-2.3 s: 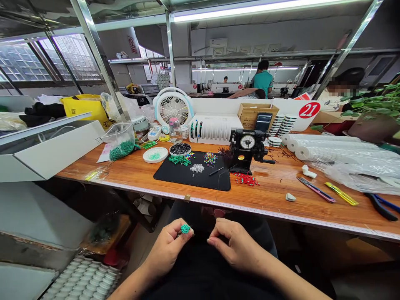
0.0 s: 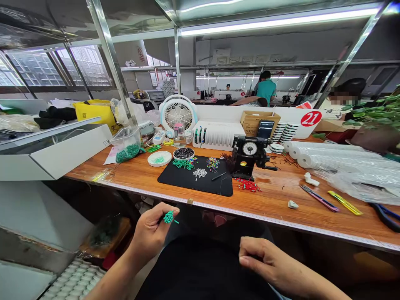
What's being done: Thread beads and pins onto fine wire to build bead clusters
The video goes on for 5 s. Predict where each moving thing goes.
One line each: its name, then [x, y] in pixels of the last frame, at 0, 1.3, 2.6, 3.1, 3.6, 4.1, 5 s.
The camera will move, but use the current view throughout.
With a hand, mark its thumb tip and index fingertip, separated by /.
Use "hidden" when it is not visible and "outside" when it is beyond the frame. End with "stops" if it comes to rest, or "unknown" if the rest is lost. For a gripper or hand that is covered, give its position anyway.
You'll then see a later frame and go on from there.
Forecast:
bundle of green-tipped pins: [168, 217] [201, 225] hidden [197, 186] [199, 188] stops
fine line with green sleeves: [176, 222] [253, 203] hidden hidden [256, 201] stops
left hand: [178, 216]/[180, 219] [214, 225]/[214, 228] [191, 142]/[189, 141] [209, 186]/[209, 185] [205, 186]/[208, 197] stops
right hand: [241, 259]/[243, 267] [205, 236]/[204, 228] [221, 199]/[222, 205] [220, 197]/[221, 203] [217, 203]/[218, 206] [214, 207]/[217, 207] [215, 207]/[217, 209]

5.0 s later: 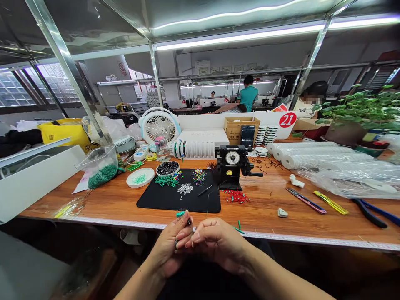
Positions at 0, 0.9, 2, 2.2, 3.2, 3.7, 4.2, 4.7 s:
bundle of green-tipped pins: [180, 215] [178, 218] [184, 221] [184, 221] [188, 223] [145, 194] [143, 197] [143, 197]
left hand: [189, 212]/[192, 224] [189, 213]/[194, 219] [193, 222]/[192, 228] [193, 221]/[191, 226] [193, 224]/[192, 234] [146, 191]/[145, 184] [194, 218]/[197, 224] [175, 233]/[172, 243]
right hand: [195, 241]/[199, 241] [196, 222]/[196, 232] [197, 227]/[198, 236] [198, 231]/[200, 238] [195, 227]/[195, 237] [208, 217]/[209, 226] [201, 233]/[199, 244] [231, 236]/[229, 239]

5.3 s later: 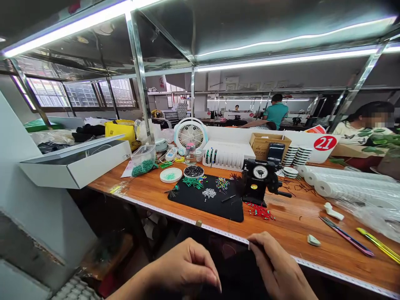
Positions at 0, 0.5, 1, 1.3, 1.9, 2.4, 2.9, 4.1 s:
pink and blue thread snips: [348, 237] [348, 237] [348, 237] [348, 237] [305, 228] [269, 221] [254, 238] hidden
fine line with green sleeves: hidden [213, 268] [245, 256] [264, 248] [300, 235] [298, 237] [297, 240] hidden
left hand: [216, 275]/[219, 283] [205, 221]/[206, 230] [272, 259]/[276, 269] [253, 230]/[255, 236] [238, 231]/[231, 234] [241, 237]/[235, 244] [225, 232]/[227, 233] [223, 236]/[223, 244]
right hand: [253, 254]/[246, 245] [218, 275]/[233, 287] outside/[230, 267] [252, 273]/[252, 299] [314, 221]/[316, 223] [275, 229]/[271, 223] [247, 236]/[249, 251] [294, 225]/[286, 238]

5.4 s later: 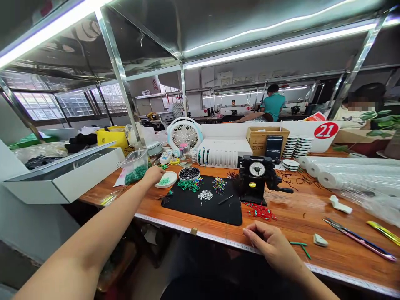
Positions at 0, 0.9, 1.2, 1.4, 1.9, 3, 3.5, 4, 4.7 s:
yellow utility knife: [384, 232] [384, 232] [384, 232] [384, 232] [384, 232] hidden [367, 207] [355, 190] [334, 194]
thin metal pin: hidden hidden [236, 195] [240, 222] [231, 239] [233, 205] [313, 196] [323, 183] [330, 189]
left hand: [168, 169]/[167, 168] [235, 180]/[231, 178] [235, 194]/[232, 196] [242, 223]/[239, 224] [248, 250]/[247, 256] [235, 214]/[228, 207] [307, 192]/[307, 193] [320, 179]/[319, 179] [330, 181]/[325, 184]
right hand: [244, 230]/[247, 243] [247, 233]/[247, 241] [248, 227]/[249, 235] [246, 218]/[239, 223] [234, 232]/[234, 242] [334, 197]/[335, 198] [359, 212]/[355, 215] [354, 191]/[332, 195] [337, 187]/[331, 198]

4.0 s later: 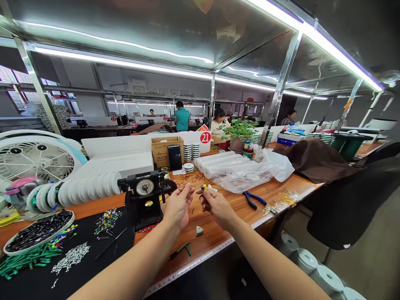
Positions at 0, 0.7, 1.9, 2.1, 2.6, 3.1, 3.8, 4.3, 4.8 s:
yellow utility knife: [206, 188] [202, 193] [228, 201] [238, 205] stops
thin metal pin: [193, 188] [198, 191] [161, 200] [134, 238] outside outside outside [70, 296] outside
left hand: [191, 186]/[190, 186] [197, 184]/[195, 188] [162, 202]/[164, 204] [130, 237]/[130, 238] outside outside outside [70, 296]/[73, 296] [76, 298]/[75, 298]
right hand: [205, 189]/[199, 196] [203, 187]/[201, 197] [227, 200]/[226, 202] [191, 236]/[187, 233] [118, 280]/[124, 271] [122, 266]/[122, 264] [119, 277]/[118, 270] [124, 283]/[121, 291] [96, 299]/[102, 298]

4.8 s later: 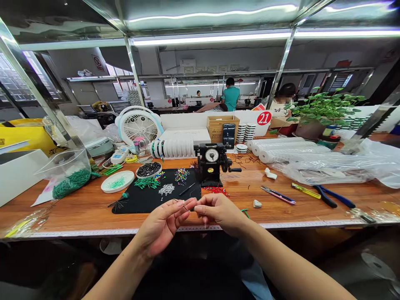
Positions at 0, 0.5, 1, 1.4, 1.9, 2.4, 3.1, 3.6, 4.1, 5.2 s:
thin metal pin: [188, 208] [197, 213] [199, 216] [191, 213] [191, 213] [191, 213] [198, 221] [207, 215] [205, 208] [175, 224]
left hand: [184, 204]/[184, 203] [203, 214]/[199, 194] [202, 219]/[198, 229] [189, 216]/[190, 221] [192, 217]/[190, 230] [191, 219]/[190, 230] [199, 217]/[195, 236] [206, 208]/[205, 225] [204, 207]/[206, 216] [198, 222]/[199, 225]
right hand: [197, 208]/[196, 211] [198, 210]/[195, 214] [200, 206]/[200, 211] [199, 221]/[197, 229] [198, 225]/[197, 235] [199, 226]/[198, 235] [200, 216]/[202, 231] [212, 207]/[209, 221] unknown

